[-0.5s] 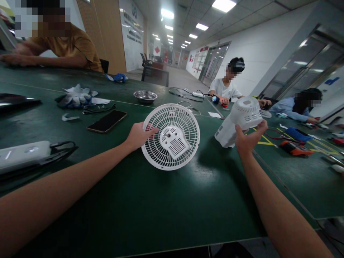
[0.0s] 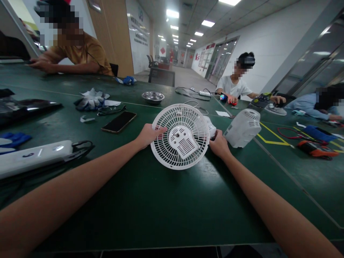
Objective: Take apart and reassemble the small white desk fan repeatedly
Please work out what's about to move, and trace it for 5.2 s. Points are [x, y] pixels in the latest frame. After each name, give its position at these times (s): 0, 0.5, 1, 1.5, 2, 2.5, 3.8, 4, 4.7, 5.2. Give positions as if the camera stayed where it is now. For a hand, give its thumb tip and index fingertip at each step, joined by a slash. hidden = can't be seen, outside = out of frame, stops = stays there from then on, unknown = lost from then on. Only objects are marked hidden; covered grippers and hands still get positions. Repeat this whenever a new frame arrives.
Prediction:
white round fan grille with motor: [180, 137] [180, 132] [182, 146] [176, 150] [175, 150] [175, 150] [174, 163] [173, 163] [181, 158] [182, 158]
small white domed motor cover: [209, 129] [203, 127] [203, 127] [203, 127] [207, 128] [211, 125] [189, 140] stops
right hand: [203, 136]/[212, 130] [198, 137]/[188, 139] [199, 145]/[205, 126] [204, 137]/[212, 121] [214, 128]/[215, 125] [222, 126]/[211, 127] [192, 157]/[197, 122] [191, 158]/[196, 123] [195, 160]/[195, 129] [196, 160]/[193, 131]

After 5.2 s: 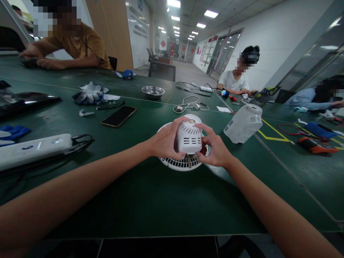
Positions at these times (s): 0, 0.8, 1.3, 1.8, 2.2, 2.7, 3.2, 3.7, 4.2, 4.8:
white round fan grille with motor: [181, 152] [181, 145] [191, 129] [187, 133] [179, 128] stops
small white domed motor cover: [189, 136] [195, 128] [201, 127] [216, 124] [218, 130] [218, 130] hidden hidden hidden [216, 120]
large white vented fan housing: [243, 123] [243, 123] [243, 123] [243, 123] [246, 122] [250, 118] [232, 116] [249, 120] [250, 122] [251, 126]
left hand: [183, 154]/[189, 119] [172, 123]/[172, 116] [168, 118]/[171, 120] [171, 124]/[169, 125] [165, 123]/[164, 123] stops
right hand: [196, 154]/[193, 125] [196, 145]/[205, 117] [210, 127]/[197, 129] [213, 129]/[221, 118] [235, 125]/[250, 113] [239, 123]/[259, 121] [227, 122]/[245, 116] [247, 121]/[264, 117] unknown

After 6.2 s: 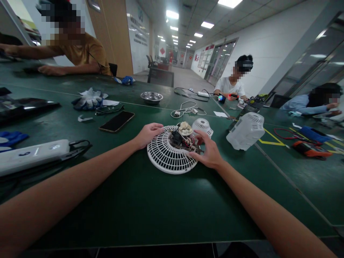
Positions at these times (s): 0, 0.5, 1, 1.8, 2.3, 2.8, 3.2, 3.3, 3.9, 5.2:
white round fan grille with motor: [173, 148] [174, 148] [174, 151] [172, 162] [172, 164] [172, 163] [172, 163] [172, 164] [172, 164] [177, 157]
small white domed motor cover: [203, 128] [203, 126] [188, 133] [188, 141] [188, 141] [188, 141] [188, 140] [188, 141] [188, 141] [185, 141]
left hand: [165, 129]/[164, 127] [166, 129]/[165, 127] [171, 130]/[176, 124] [179, 152]/[179, 141] [180, 152]/[180, 141] [180, 155]/[182, 139] [181, 156]/[182, 136] [182, 156]/[181, 137] [179, 155]/[182, 137] [180, 160]/[185, 127]
right hand: [190, 150]/[194, 129] [207, 130]/[209, 124] [191, 145]/[201, 121] [192, 155]/[195, 127] [193, 154]/[192, 132] [188, 156]/[191, 132] [189, 157]/[190, 132] [189, 157]/[190, 133] [188, 156]/[190, 132] [191, 160]/[190, 130]

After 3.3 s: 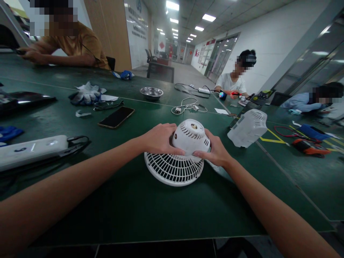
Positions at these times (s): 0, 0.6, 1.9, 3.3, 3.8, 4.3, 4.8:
white round fan grille with motor: [174, 161] [174, 161] [180, 154] [186, 132] [186, 137] [178, 134] [178, 133]
small white domed motor cover: [191, 138] [190, 138] [188, 138] [205, 121] [210, 128] [219, 131] [219, 131]
left hand: [184, 153]/[184, 134] [182, 153]/[184, 134] [182, 158]/[188, 123] [161, 114]/[168, 117] [169, 125]/[167, 130] [164, 125]/[164, 129] [164, 125]/[164, 129]
right hand: [192, 154]/[193, 130] [191, 153]/[193, 129] [194, 157]/[193, 127] [206, 132]/[207, 122] [213, 127]/[216, 119] [241, 126]/[257, 116] [242, 125]/[263, 125]

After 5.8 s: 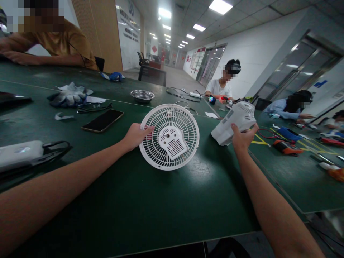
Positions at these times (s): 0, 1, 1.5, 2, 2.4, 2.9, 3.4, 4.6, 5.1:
white round fan grille with motor: [169, 137] [171, 137] [170, 130] [173, 141] [165, 152] [166, 151] [165, 153] [162, 161] [162, 159]
small white domed motor cover: hidden [199, 129] [193, 128] [193, 128] [193, 128] [193, 129] [188, 128] [178, 140] [177, 141]
large white vented fan housing: [233, 123] [226, 128] stops
left hand: [155, 128]/[154, 131] [155, 127]/[154, 131] [149, 120]/[149, 126] unknown
right hand: [232, 125]/[251, 121] [193, 135]/[202, 129] [189, 136]/[179, 137] [190, 139]/[192, 131] [187, 146]/[188, 133] [191, 138]/[201, 124] [193, 137]/[196, 125] [180, 154]/[182, 129] [176, 156]/[185, 124]

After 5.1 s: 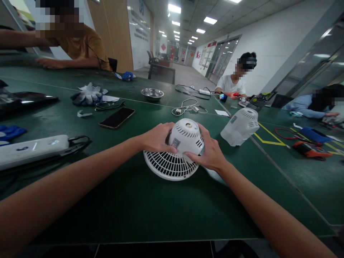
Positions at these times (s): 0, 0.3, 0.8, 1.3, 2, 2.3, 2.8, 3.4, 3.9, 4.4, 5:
white round fan grille with motor: [171, 156] [179, 153] [180, 152] [179, 145] [186, 135] [186, 136] [179, 136] stops
small white domed motor cover: [186, 138] [186, 138] [185, 137] [192, 129] [200, 130] [202, 130] [216, 131] [215, 132] hidden hidden hidden
large white vented fan housing: [240, 127] [240, 127] [240, 127] [240, 127] [240, 127] [240, 127] [240, 127] [242, 124] [230, 119] [246, 122] [247, 122]
left hand: [178, 151]/[183, 129] [176, 157]/[185, 117] [178, 156]/[185, 122] [177, 134]/[175, 118] [170, 122]/[168, 122] [170, 123]/[168, 124] [166, 124]/[164, 124] stops
right hand: [186, 154]/[195, 122] [191, 155]/[192, 127] [191, 156]/[189, 127] [192, 147]/[202, 118] [203, 133]/[197, 139] [204, 132]/[206, 125] [215, 133]/[222, 123] [231, 132]/[247, 128] [224, 124]/[238, 121] [242, 126]/[258, 123] [249, 123]/[266, 118]

